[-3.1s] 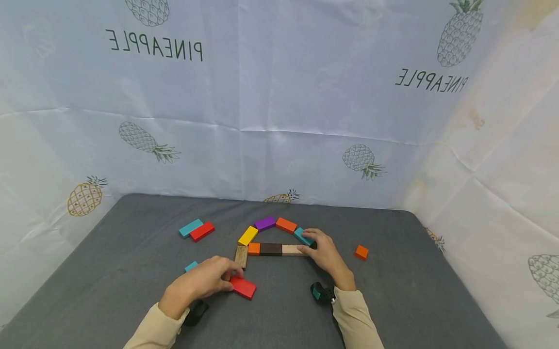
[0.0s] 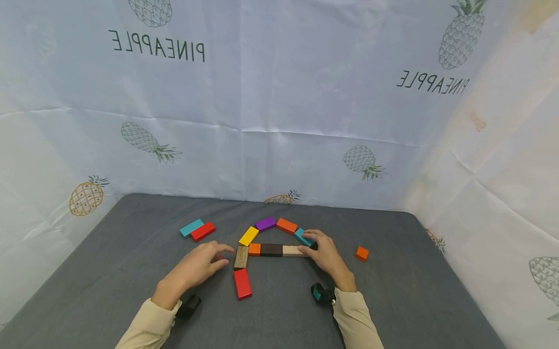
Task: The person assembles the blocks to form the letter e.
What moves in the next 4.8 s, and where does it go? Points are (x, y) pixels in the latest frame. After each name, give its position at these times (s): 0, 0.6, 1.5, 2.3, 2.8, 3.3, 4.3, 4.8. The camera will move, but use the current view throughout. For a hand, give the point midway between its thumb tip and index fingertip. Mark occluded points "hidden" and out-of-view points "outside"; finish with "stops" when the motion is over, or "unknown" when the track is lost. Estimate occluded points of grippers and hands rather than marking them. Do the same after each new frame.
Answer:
red rectangular block: (203, 232) (203, 232) (208, 238) (215, 254) (219, 257) (230, 262) (251, 285) (259, 297)
left hand: (228, 263) (209, 242) (206, 243) (215, 261) (218, 262) (232, 268) (253, 293) (261, 305)

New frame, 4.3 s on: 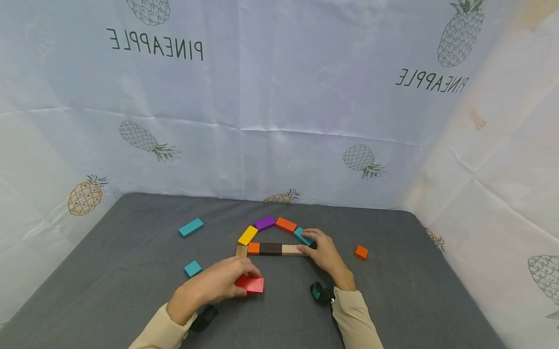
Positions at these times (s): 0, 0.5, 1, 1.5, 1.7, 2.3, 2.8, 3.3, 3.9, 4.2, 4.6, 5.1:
red rectangular block: (250, 284) (258, 296) (263, 304) (262, 306) stops
left hand: (251, 292) (260, 304) (266, 312) (263, 313) (257, 306) (258, 312) (256, 313) (255, 314) (254, 300) (242, 275) (225, 254) (211, 243)

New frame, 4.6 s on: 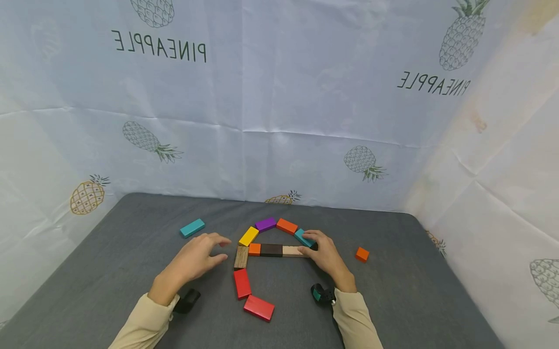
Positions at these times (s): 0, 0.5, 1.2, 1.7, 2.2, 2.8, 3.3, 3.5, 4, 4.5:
long teal block: (192, 228) (192, 228) (194, 227) (199, 231) (203, 238) (213, 241) (227, 250) (232, 254) (247, 265) (258, 273)
left hand: (226, 255) (212, 243) (194, 234) (194, 242) (201, 243) (213, 246) (229, 254) (234, 258) (249, 270) (260, 280)

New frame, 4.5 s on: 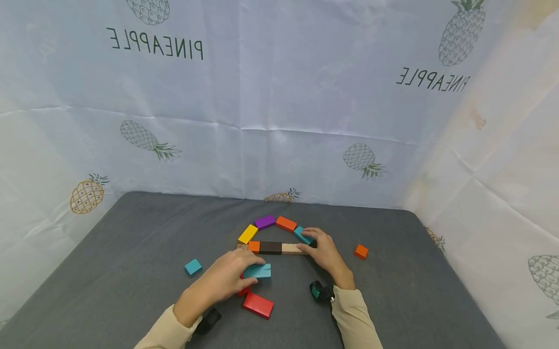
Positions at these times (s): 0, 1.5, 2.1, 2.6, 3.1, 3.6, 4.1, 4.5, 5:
long teal block: (257, 271) (288, 310) stops
left hand: (260, 277) (291, 318) (290, 319) (276, 311) (281, 320) stops

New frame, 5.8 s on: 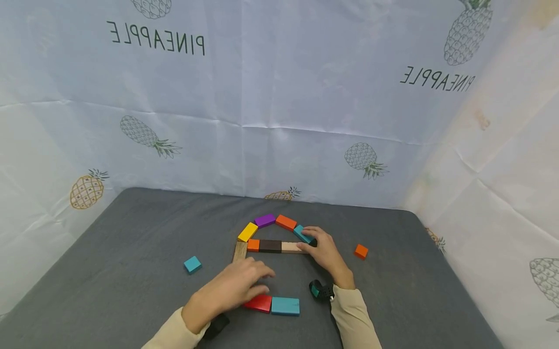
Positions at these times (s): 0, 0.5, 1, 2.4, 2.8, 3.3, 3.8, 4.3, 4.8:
small teal block: (192, 265) (192, 265) (192, 265) hidden (197, 264) (202, 263) (204, 265) (215, 262) (242, 267)
left hand: (270, 291) (261, 296) (270, 315) (211, 274) (200, 272) (201, 268) (202, 271) (215, 271) (242, 276)

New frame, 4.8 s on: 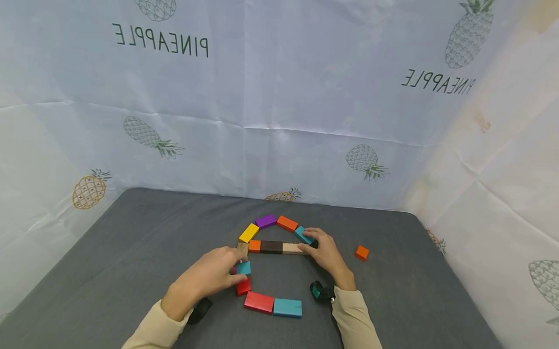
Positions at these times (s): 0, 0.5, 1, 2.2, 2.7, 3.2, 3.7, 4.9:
small teal block: (244, 268) (272, 284) (298, 298) (309, 310) stops
left hand: (244, 277) (274, 292) (302, 308) (311, 320) (307, 320) (296, 312) (280, 313) (278, 319)
right hand: (300, 242) (300, 242) (300, 242) (300, 242) (300, 242) (300, 243) (302, 242) (347, 249)

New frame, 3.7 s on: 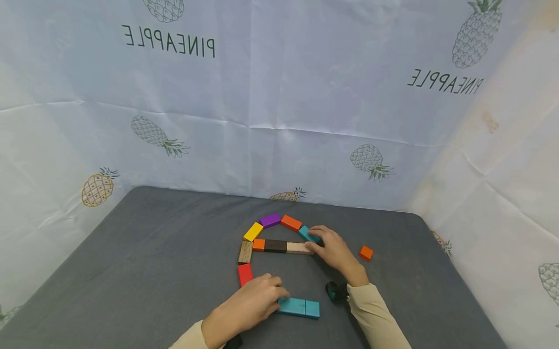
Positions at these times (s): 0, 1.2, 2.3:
right hand: (306, 241) (351, 249) (362, 261)

